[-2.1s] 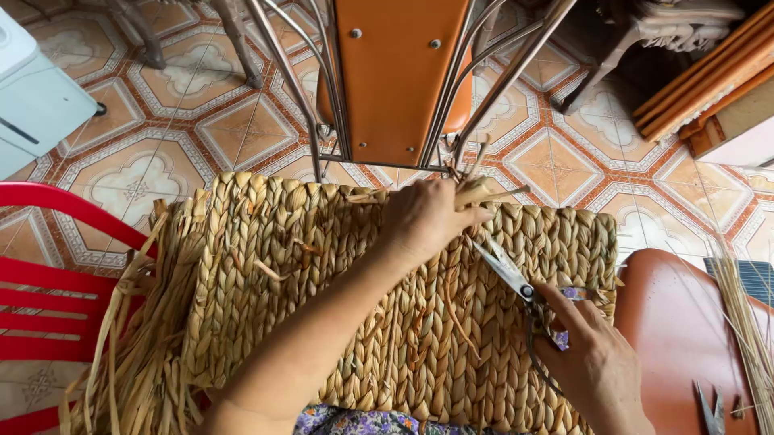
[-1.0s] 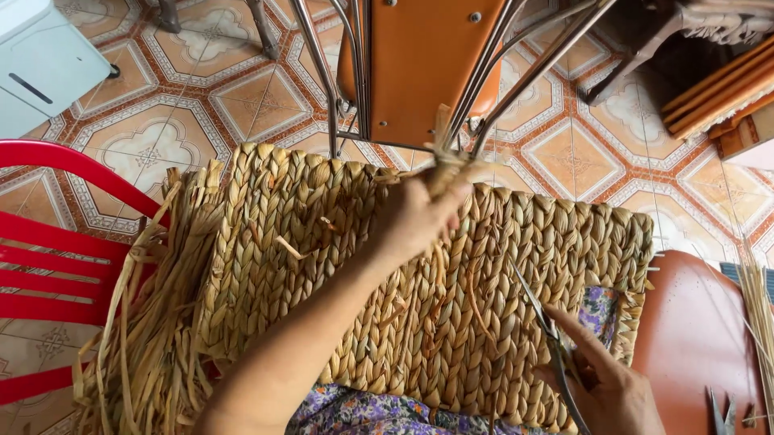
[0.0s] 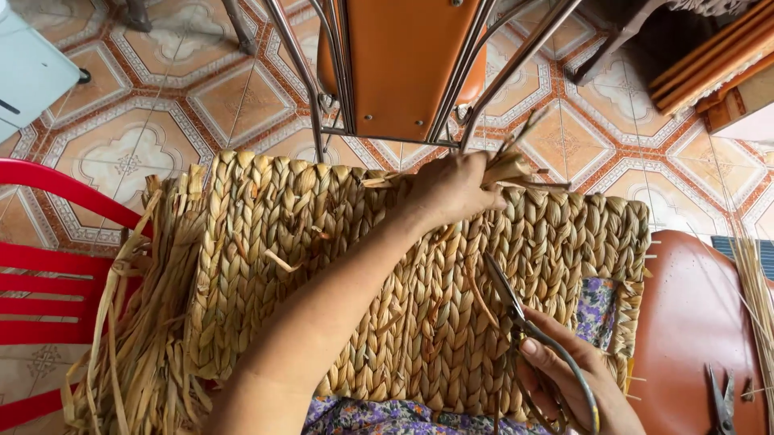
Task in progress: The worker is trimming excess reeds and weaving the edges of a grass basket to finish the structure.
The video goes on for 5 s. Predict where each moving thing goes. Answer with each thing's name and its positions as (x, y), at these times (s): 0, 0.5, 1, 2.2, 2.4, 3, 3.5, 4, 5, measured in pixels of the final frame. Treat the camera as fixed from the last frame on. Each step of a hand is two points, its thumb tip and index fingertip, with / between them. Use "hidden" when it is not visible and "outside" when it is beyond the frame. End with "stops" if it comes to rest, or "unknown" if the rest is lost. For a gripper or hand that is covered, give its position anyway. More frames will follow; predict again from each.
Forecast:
metal scissors with gray handles: (516, 320) (528, 329) (563, 352) (605, 417) (594, 425) (610, 401) (615, 369) (598, 354) (613, 350)
thick bunch of reed trimmings: (503, 167) (506, 167) (537, 180) (574, 308) (584, 339) (548, 243) (587, 289) (581, 280) hidden
left hand: (504, 203)/(485, 181) (507, 216)/(478, 183) (533, 201)/(512, 177) (559, 310)/(546, 300) (552, 335)/(548, 326) (558, 277)/(551, 262) (561, 306)/(545, 291) (559, 297)/(540, 289) (254, 131)/(208, 91)
right hand: (523, 336)/(515, 315) (531, 359)/(534, 326) (563, 389)/(569, 346) outside/(624, 413) outside/(610, 409) outside/(625, 389) (621, 427)/(635, 360) (601, 403)/(610, 349) (583, 363)/(596, 310)

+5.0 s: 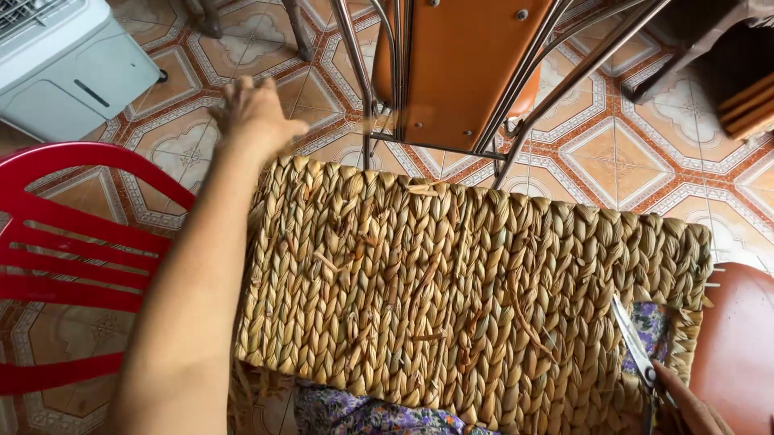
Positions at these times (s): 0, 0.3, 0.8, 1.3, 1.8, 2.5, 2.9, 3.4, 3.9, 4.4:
metal scissors with gray handles: (649, 375) (605, 325) (552, 306) (570, 340) (548, 323) (569, 330) (566, 344) (623, 395) (587, 359) (591, 347)
woven grass basket panel: (466, 302) (466, 302) (466, 302) (466, 302) (456, 287) (454, 283) (460, 282) (471, 288) stops
long curved reed strand: (520, 314) (520, 314) (518, 225) (421, 122) hidden hidden hidden hidden hidden hidden
left hand: (305, 126)/(269, 88) (505, 267)/(518, 265) (515, 246)/(525, 243) (505, 195)/(501, 122) (511, 231)/(512, 204) (524, 221)/(525, 197) (533, 239)/(522, 204) (543, 288)/(513, 272) (524, 277)/(506, 279) (512, 282)/(501, 278)
right hand: (615, 386)/(633, 331) (603, 376)/(620, 318) (561, 359)/(562, 292) (556, 368)/(572, 310) (547, 349)/(554, 306) (574, 350)/(574, 323) (573, 373)/(573, 340) (612, 430)/(632, 378) (589, 416)/(607, 348) (599, 408)/(607, 339)

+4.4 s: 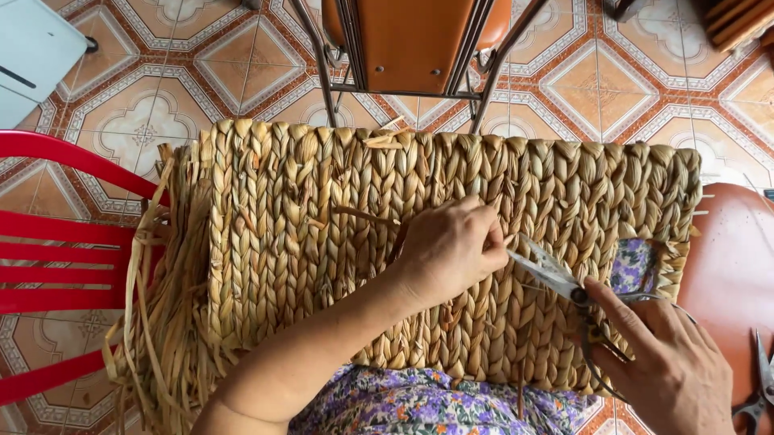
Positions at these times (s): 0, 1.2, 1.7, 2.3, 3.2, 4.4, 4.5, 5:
metal scissors with gray handles: (578, 295) (522, 337) (542, 380) (518, 381) (608, 427) (598, 362) (588, 389) (566, 391)
woven grass basket panel: (441, 254) (441, 254) (441, 254) (441, 254) (459, 256) (447, 233) (459, 230) (462, 236)
left hand: (494, 241)/(481, 239) (470, 293)/(458, 289) (428, 289)/(432, 286) (453, 318)/(444, 315) (507, 369)/(540, 386) (463, 357)/(477, 356) (472, 357)/(481, 356) (483, 370)/(488, 361)
right hand: (591, 353)/(594, 286) (537, 390)/(532, 325) (555, 431)/(554, 366) (527, 410)/(514, 378) outside/(624, 408) (588, 399)/(613, 349) (598, 426)/(607, 381) (588, 431)/(580, 384)

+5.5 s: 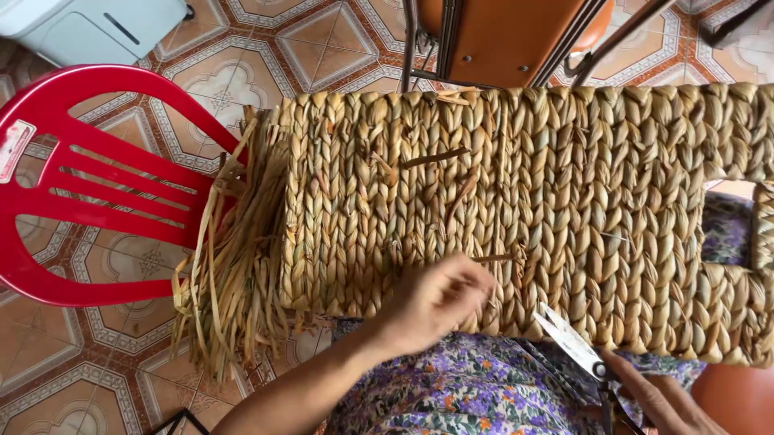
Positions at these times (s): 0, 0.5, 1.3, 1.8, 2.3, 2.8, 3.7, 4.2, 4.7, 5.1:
metal scissors with gray handles: (600, 370) (527, 314) (543, 337) (517, 323) (582, 269) (563, 246) (531, 206) (576, 242) (576, 361) (578, 350)
small bunch of thin reed clippings: hidden hidden hidden (435, 268) (495, 174) (516, 171) (476, 154) (438, 120) (495, 286) (499, 278)
left hand: (480, 297)/(482, 293) (475, 267)/(469, 263) (456, 300)/(448, 295) (454, 286)/(449, 282) (488, 185)/(495, 173) (515, 175)/(498, 175) (476, 157)/(475, 149) (452, 133)/(455, 135) (522, 264)/(517, 253) (527, 252)/(521, 243)
right hand: (618, 414)/(615, 355) (540, 367)/(539, 304) (567, 384)/(558, 319) (538, 364)/(530, 308) (595, 321)/(599, 268) (583, 297)/(580, 242) (545, 253)/(544, 193) (575, 281)/(581, 219) (590, 405)/(586, 346) (592, 402)/(588, 341)

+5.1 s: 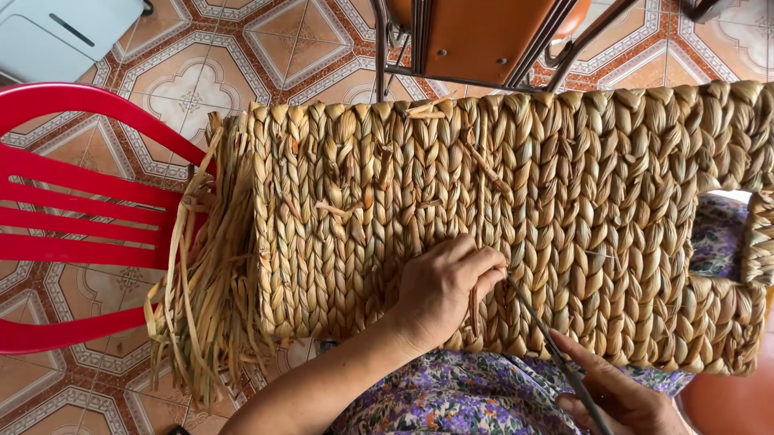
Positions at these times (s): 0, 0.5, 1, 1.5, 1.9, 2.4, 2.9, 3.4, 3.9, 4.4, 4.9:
metal scissors with gray handles: (559, 360) (603, 325) (545, 186) (499, 169) (522, 173) (571, 211) (463, 269) (459, 261) (464, 246) (454, 255) (514, 254)
small bunch of thin reed clippings: (474, 304) (450, 230) (414, 99) (419, 56) (373, 8) (280, 159) (363, 241) (373, 226) (368, 200) (369, 208) (373, 214)
left hand: (502, 276)/(495, 267) (472, 190)/(482, 170) (409, 92)/(400, 93) (416, 59)/(419, 73) (370, 10)/(366, 22) (279, 143)/(275, 148) (381, 232)/(386, 228) (395, 223)/(394, 217) (394, 189)/(393, 186) (395, 208)/(399, 209) (388, 191)/(394, 185)
right hand: (573, 413)/(568, 351) (610, 342)/(608, 296) (554, 235)/(552, 174) (515, 220)/(509, 159) (537, 226)/(530, 166) (590, 266)/(586, 209) (484, 318)/(464, 251) (486, 307)/(464, 250) (487, 295)/(471, 235) (478, 299)/(461, 246) (539, 303)/(525, 248)

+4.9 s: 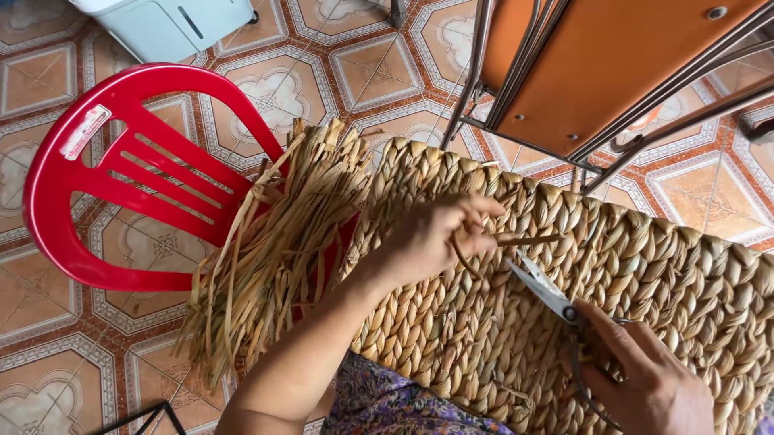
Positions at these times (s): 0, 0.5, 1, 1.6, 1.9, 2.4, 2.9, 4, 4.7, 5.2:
metal scissors with gray handles: (570, 313) (551, 297) (573, 299) (574, 240) (576, 246) (571, 302) (547, 289) (529, 293) (551, 347) (556, 347)
small bunch of thin reed clippings: (463, 239) (484, 229) (418, 169) (505, 180) (489, 154) (435, 148) hidden hidden hidden hidden
left hand: (486, 223)/(488, 218) (510, 222)/(496, 230) (439, 168)/(447, 176) (531, 176)/(517, 188) (509, 153)/(516, 155) (451, 144)/(452, 142) (501, 186)/(514, 150) (490, 214)/(509, 193) (470, 252)/(458, 225) (481, 254)/(460, 248)
right hand: (584, 367)/(583, 310) (559, 347)/(561, 285) (580, 344)/(590, 299) (580, 293)/(591, 238) (581, 289)/(585, 246) (570, 336)/(575, 288) (556, 317)/(553, 281) (537, 314)/(531, 289) (554, 385)/(557, 339) (555, 386)/(559, 337)

